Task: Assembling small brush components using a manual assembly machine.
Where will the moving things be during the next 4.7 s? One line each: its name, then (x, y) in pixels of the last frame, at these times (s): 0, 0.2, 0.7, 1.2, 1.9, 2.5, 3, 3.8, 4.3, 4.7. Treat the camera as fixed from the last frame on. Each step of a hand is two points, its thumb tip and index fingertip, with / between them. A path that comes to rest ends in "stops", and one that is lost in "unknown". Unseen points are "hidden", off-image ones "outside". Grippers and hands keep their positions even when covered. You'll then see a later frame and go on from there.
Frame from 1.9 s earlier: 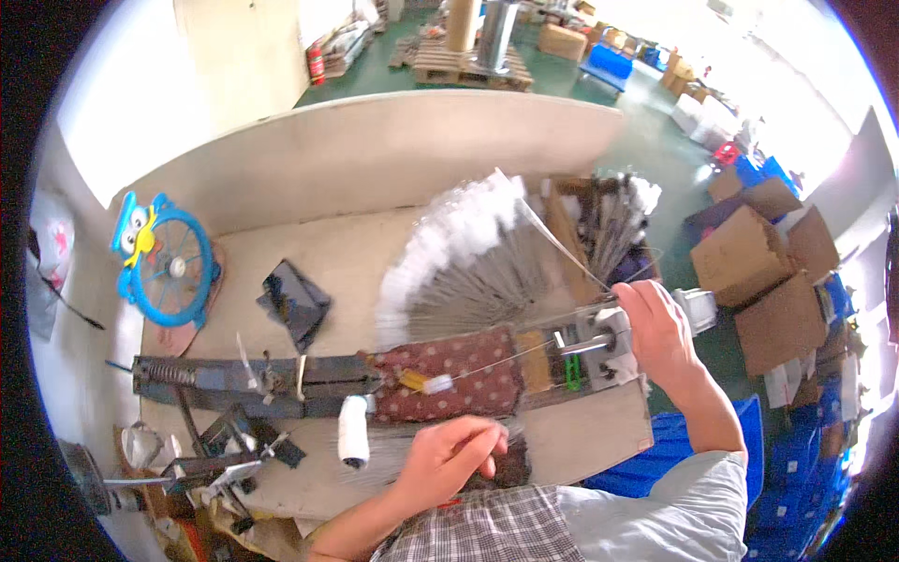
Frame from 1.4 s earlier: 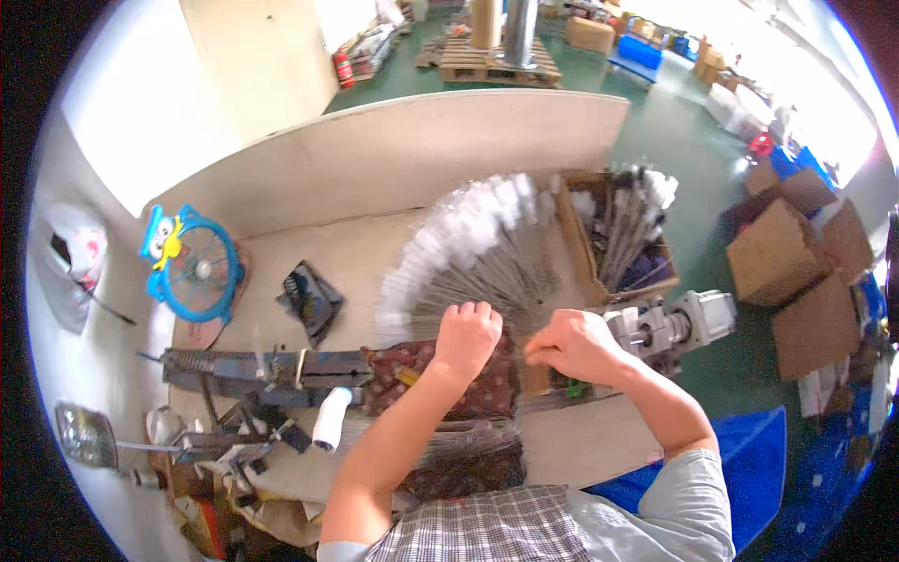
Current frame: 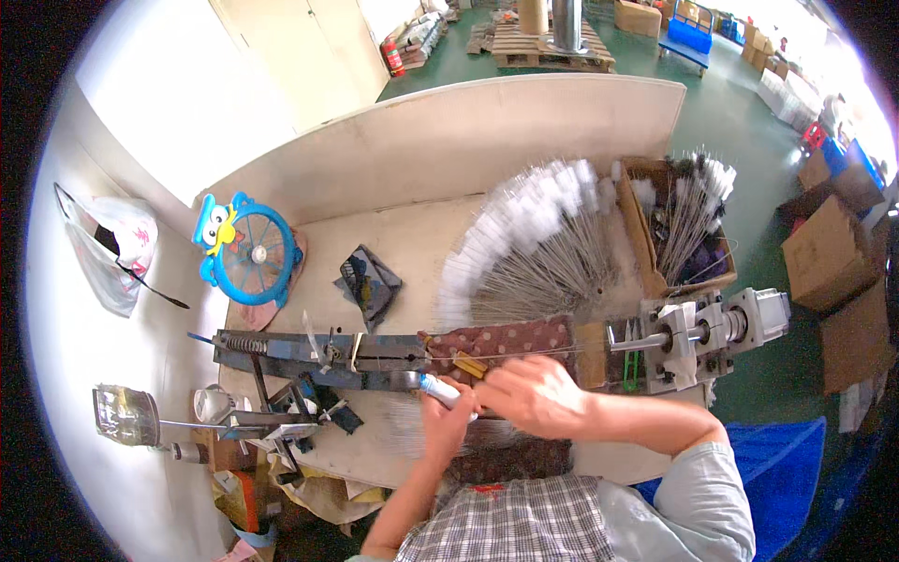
small yellow comb tool: (469, 365) (469, 365) (469, 365) (471, 370) (521, 363) (450, 352) stops
tuft of white bristles: hidden hidden hidden (327, 414) (495, 356) (444, 359) (437, 361) stops
left hand: (467, 388)/(458, 386) (463, 397)/(445, 389) (335, 425)/(344, 424) (338, 415)/(347, 415) (499, 361)/(505, 358) (452, 363)/(466, 369) (427, 366)/(452, 356) (450, 366)/(454, 363) stops
right hand: (499, 407)/(493, 396) (504, 363)/(498, 358) (543, 307)/(536, 304) (488, 375)/(494, 356) (538, 358)/(530, 345) (469, 356)/(471, 343) (460, 370)/(458, 338) (476, 373)/(465, 352) stops

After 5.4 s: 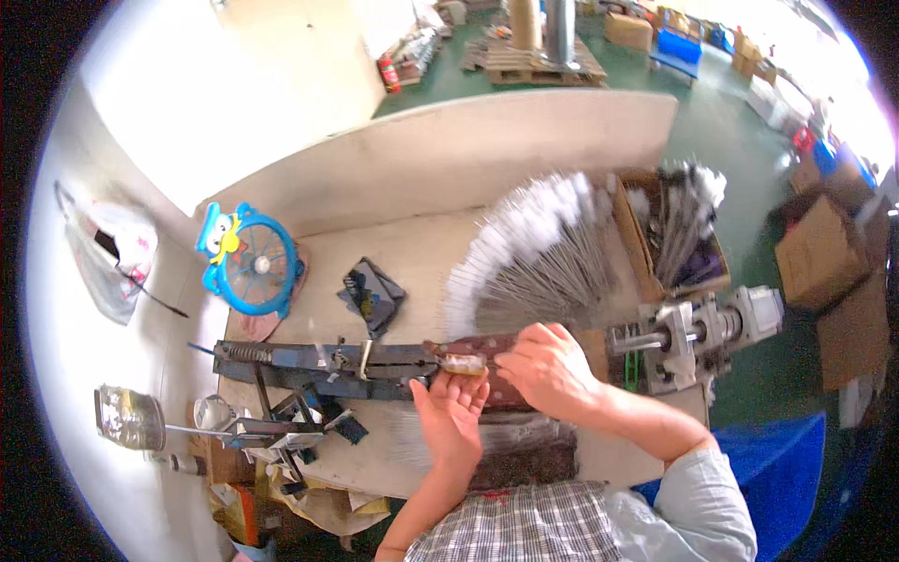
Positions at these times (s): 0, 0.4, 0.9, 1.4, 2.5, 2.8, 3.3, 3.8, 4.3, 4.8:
white-wrapped clamp lever: (452, 400) (452, 400) (452, 400) (471, 397) (427, 404) (427, 404) (427, 404) (427, 404) (454, 406) (450, 398)
wire brush stem: hidden hidden hidden (537, 407) (532, 395) (530, 391) (588, 328) (525, 363) (537, 356) (517, 359)
left hand: (413, 378)/(461, 361) (348, 438)/(359, 429) (283, 471)/(301, 464) (485, 386)/(495, 393) (557, 348)/(561, 334) (496, 403)/(496, 391) (561, 322)/(585, 317) (507, 367)/(522, 359) (422, 385)/(450, 402) (470, 393)/(466, 396)
right hand: (510, 374)/(506, 362) (535, 414)/(530, 402) (543, 421)/(542, 414) (552, 406)/(555, 402) (556, 417)/(552, 411) (576, 400)/(571, 392) (619, 338)/(610, 330) (544, 369)/(541, 358) (452, 365)/(451, 359) (503, 401)/(486, 387)

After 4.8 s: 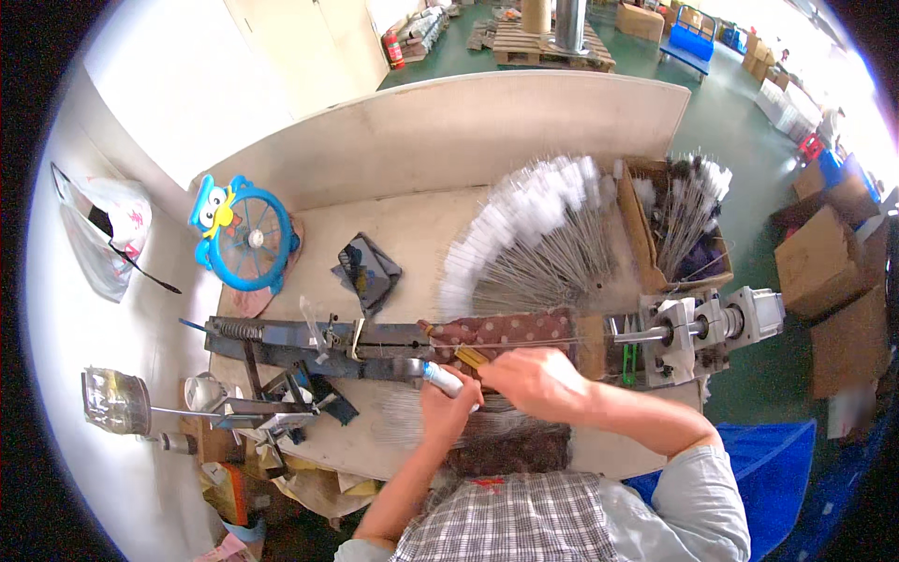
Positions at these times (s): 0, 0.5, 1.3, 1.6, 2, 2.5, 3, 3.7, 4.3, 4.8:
small yellow comb tool: (471, 357) (478, 370) (498, 365) (501, 365) (506, 391) (530, 343) (476, 325) (466, 333) (458, 340) (460, 341)
tuft of white bristles: hidden hidden hidden (320, 401) (330, 402) (499, 344) (457, 342) (443, 349) stops
left hand: (467, 376)/(463, 379) (323, 406)/(341, 407) (326, 434)/(338, 428) (334, 395)/(350, 398) (348, 405)/(358, 406) (502, 353)/(511, 353) (461, 349)/(471, 351) (430, 355)/(454, 343) (460, 353)/(459, 352) (461, 356)/(461, 351)
right hand: (502, 387)/(485, 371) (486, 377)/(484, 364) (510, 366)/(507, 355) (512, 367)/(508, 354) (529, 389)/(508, 377) (544, 345)/(538, 327) (489, 334)/(487, 320) (459, 364)/(463, 331) (480, 362)/(472, 341) (480, 362)/(473, 340)

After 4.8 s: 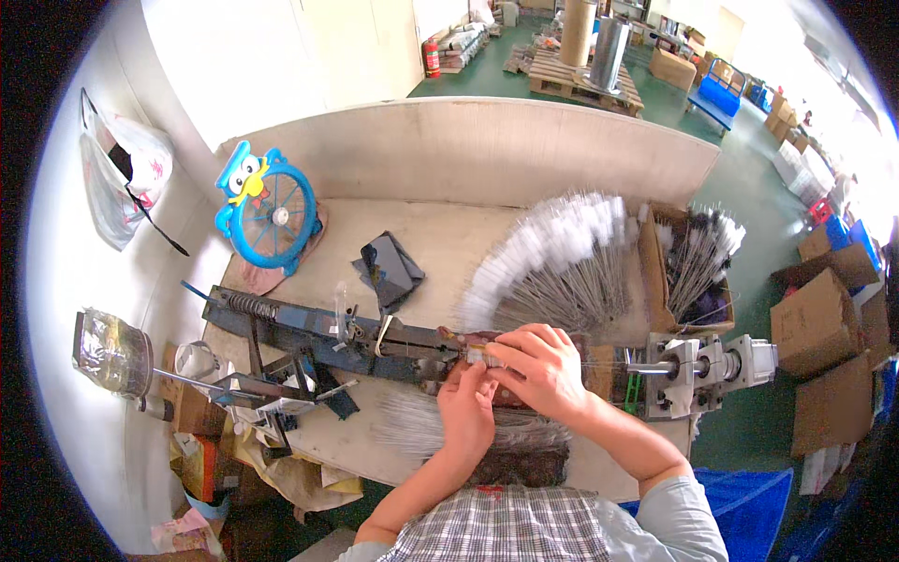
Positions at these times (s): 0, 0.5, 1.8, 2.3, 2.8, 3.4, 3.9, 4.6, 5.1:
white-wrapped clamp lever: (463, 393) (463, 393) (463, 393) (463, 393) (463, 393) (436, 376) (403, 385) stops
small yellow comb tool: (480, 351) (480, 349) (485, 365) (488, 372) stops
wire brush stem: hidden hidden hidden hidden hidden (551, 401) (557, 383) (567, 351) (580, 356)
tuft of white bristles: (476, 357) (484, 355) (497, 360) (510, 359) (510, 359) (510, 359) (508, 378) hidden hidden
left hand: (477, 367)/(478, 362) (471, 362)/(474, 361) (434, 364)/(476, 353) (335, 416)/(345, 408) (269, 436)/(284, 434) (412, 358)/(440, 368) (593, 379)/(599, 353) (514, 459)/(528, 449) (428, 404)/(443, 407)
right hand: (498, 374)/(496, 351) (498, 372)/(497, 352) (528, 383)/(530, 380) (548, 416)/(546, 409) (555, 418)/(553, 407) (580, 421)/(585, 416) (603, 432)/(602, 425) (612, 367)/(611, 363) (469, 358)/(476, 355)

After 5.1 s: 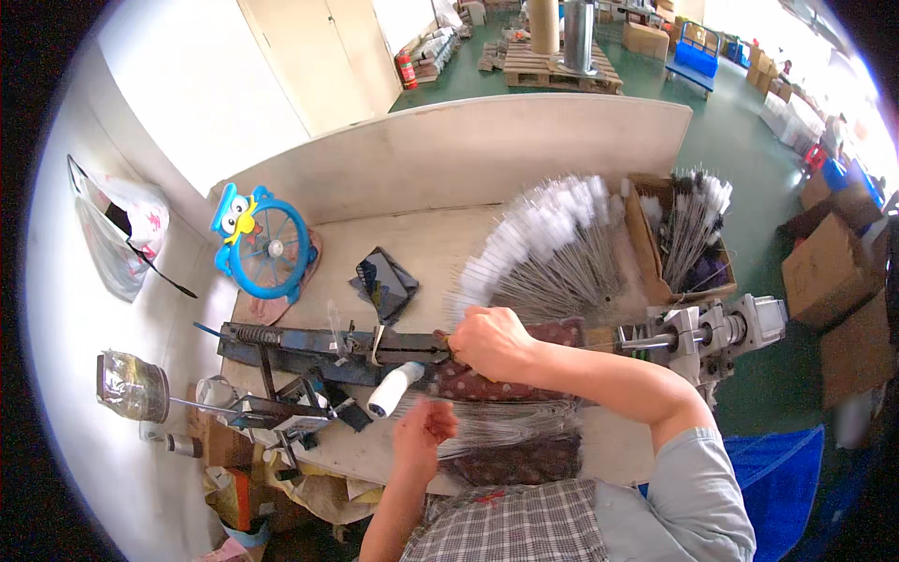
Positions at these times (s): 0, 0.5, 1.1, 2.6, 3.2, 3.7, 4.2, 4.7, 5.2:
white-wrapped clamp lever: (395, 388) (465, 390) stops
small yellow comb tool: (485, 367) (485, 367) (492, 380) (464, 338) (470, 343) stops
wire brush stem: (552, 341) (570, 343) (553, 351) stops
left hand: (431, 405)/(447, 406) (466, 378)/(473, 386) (368, 402)/(381, 403) (469, 355)/(480, 361) (444, 359)/(470, 348) (471, 357)/(472, 353) (469, 361)/(470, 356) (477, 356)/(475, 360) (475, 355)/(473, 349)
right hand: (465, 356)/(472, 352) (477, 355)/(476, 347) (502, 387)/(497, 376) (484, 346)/(481, 336) (475, 369)/(474, 339) (502, 363)/(494, 347) (493, 365)/(485, 344) stops

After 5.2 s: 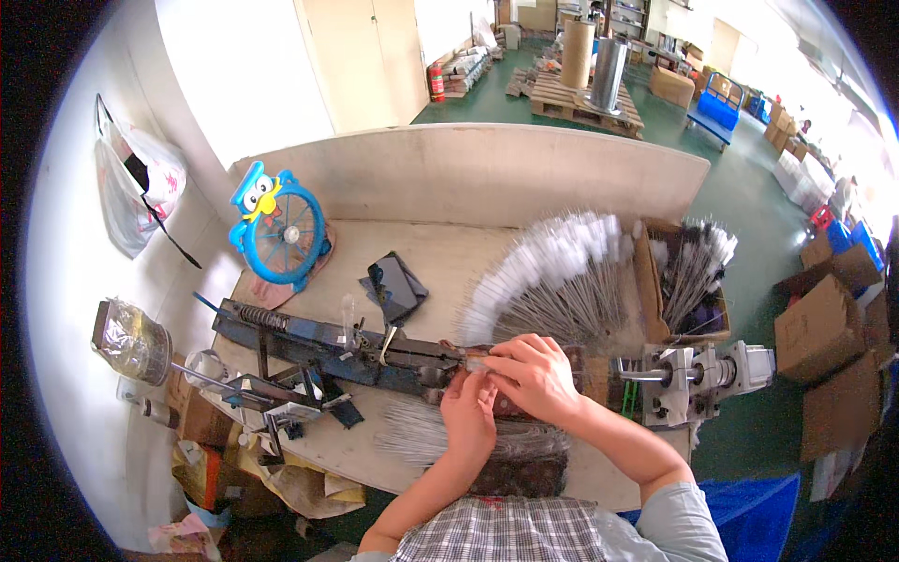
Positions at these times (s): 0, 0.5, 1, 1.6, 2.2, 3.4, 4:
white-wrapped clamp lever: hidden hidden (478, 402) (478, 402) (437, 384) (397, 391) (397, 391)
small yellow comb tool: (478, 358) (483, 372) (485, 382) stops
wire brush stem: hidden hidden hidden hidden (528, 418) (578, 358) (569, 371)
tuft of white bristles: (475, 364) (486, 370) (498, 364) (498, 364) (498, 364) hidden hidden
left hand: (478, 371)/(477, 365) (451, 373)/(472, 369) (371, 415)/(380, 408) (287, 440)/(299, 438) (413, 365)/(442, 375) (562, 363)/(569, 331) (541, 368)/(556, 368)
right hand: (496, 378)/(492, 360) (523, 388)/(520, 378) (554, 426)/(549, 416) (555, 431)/(558, 428) (566, 426)/(562, 414) (605, 361)/(603, 358) (604, 385)/(597, 376)

